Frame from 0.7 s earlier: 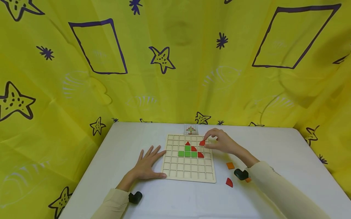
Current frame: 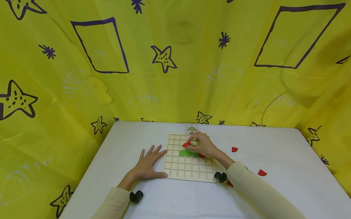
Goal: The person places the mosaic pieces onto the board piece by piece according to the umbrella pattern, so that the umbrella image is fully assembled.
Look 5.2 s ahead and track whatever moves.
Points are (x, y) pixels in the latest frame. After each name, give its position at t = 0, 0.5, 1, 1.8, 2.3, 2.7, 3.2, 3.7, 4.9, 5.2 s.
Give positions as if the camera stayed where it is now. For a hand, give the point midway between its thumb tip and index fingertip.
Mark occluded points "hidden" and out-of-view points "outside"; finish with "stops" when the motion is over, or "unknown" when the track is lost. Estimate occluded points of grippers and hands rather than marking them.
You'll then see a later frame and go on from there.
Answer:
right hand: (189, 147) (186, 147) (186, 146) (186, 148) (186, 148) (186, 148) (192, 146) (212, 144) (238, 152) (236, 150)

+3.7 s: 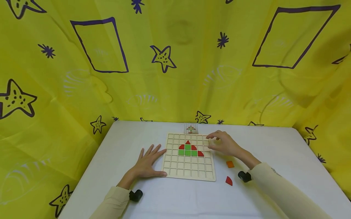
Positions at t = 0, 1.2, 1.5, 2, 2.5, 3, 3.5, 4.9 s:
red quarter-circle tile: hidden (232, 149) (230, 148) (231, 148) (232, 149) (232, 149) (225, 147) (186, 144)
right hand: (210, 144) (236, 151) (234, 149) (235, 150) (235, 149) (235, 150) (229, 147) (188, 146)

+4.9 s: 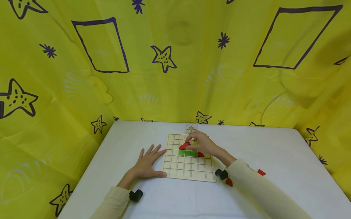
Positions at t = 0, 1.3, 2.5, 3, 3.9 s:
red quarter-circle tile: (186, 145) (176, 152) stops
right hand: (188, 146) (178, 153) (178, 154) (178, 153) (195, 149)

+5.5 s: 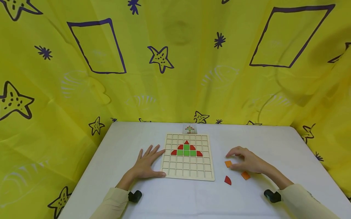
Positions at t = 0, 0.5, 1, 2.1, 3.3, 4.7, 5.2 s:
orange square tile: (228, 164) (229, 164) (228, 163) (228, 158) (203, 154) (187, 158) (186, 158)
right hand: (231, 163) (233, 165) (233, 165) (233, 159) (207, 156) (190, 159) (190, 160)

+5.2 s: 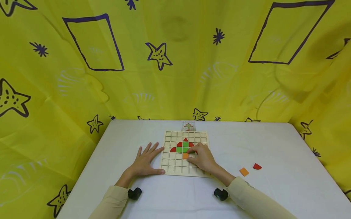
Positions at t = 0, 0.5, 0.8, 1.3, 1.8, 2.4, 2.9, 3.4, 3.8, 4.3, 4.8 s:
right hand: (189, 157) (189, 157) (191, 156) (209, 158) (236, 166) (249, 171) (248, 172) (247, 173) (247, 175) (247, 175) (246, 171)

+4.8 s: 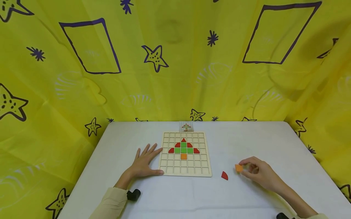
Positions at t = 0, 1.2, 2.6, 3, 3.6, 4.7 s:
orange square tile: (239, 168) (212, 156) (184, 160) stops
right hand: (243, 169) (217, 158) (188, 162) (188, 163) (187, 163) (195, 163)

